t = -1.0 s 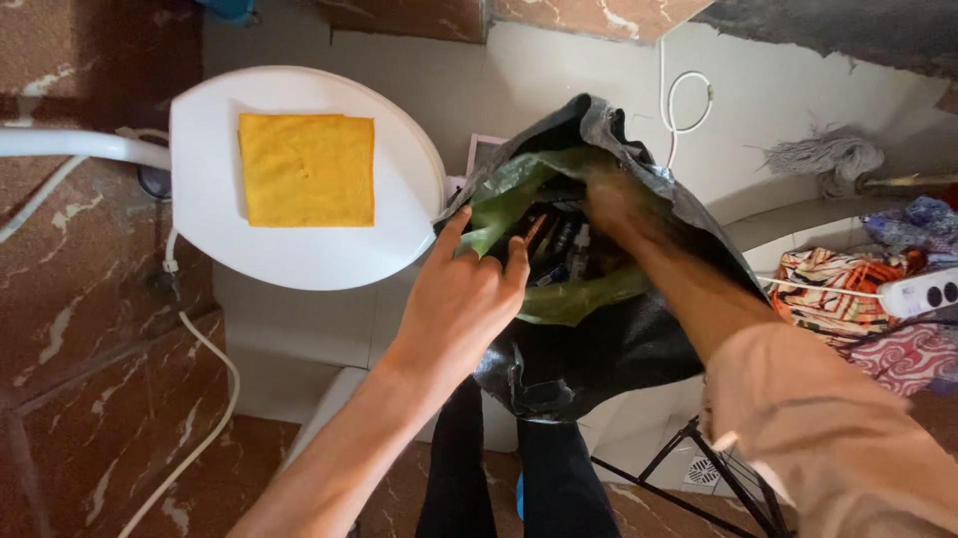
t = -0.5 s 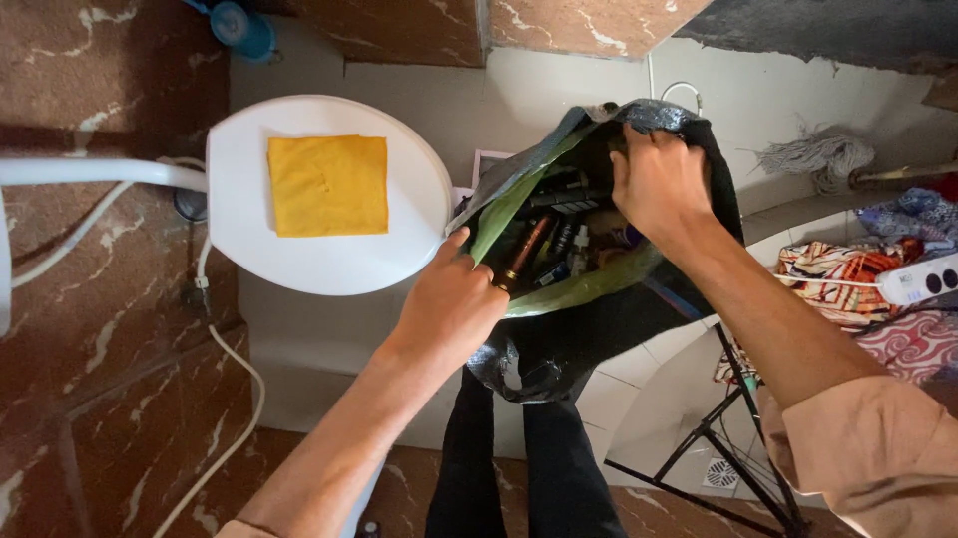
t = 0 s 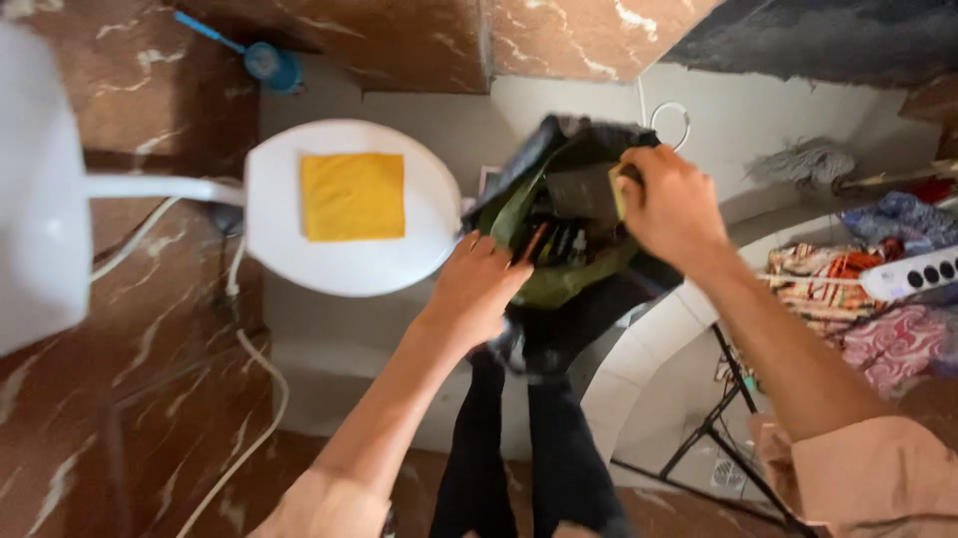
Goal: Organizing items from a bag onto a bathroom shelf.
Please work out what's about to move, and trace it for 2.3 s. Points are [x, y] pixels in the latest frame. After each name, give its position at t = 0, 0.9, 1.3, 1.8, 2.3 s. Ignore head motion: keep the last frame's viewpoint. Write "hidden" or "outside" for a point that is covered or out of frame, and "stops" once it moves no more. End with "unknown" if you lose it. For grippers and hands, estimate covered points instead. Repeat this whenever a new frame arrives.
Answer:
black plastic bag with green lining: [572, 242] outside outside hidden hidden

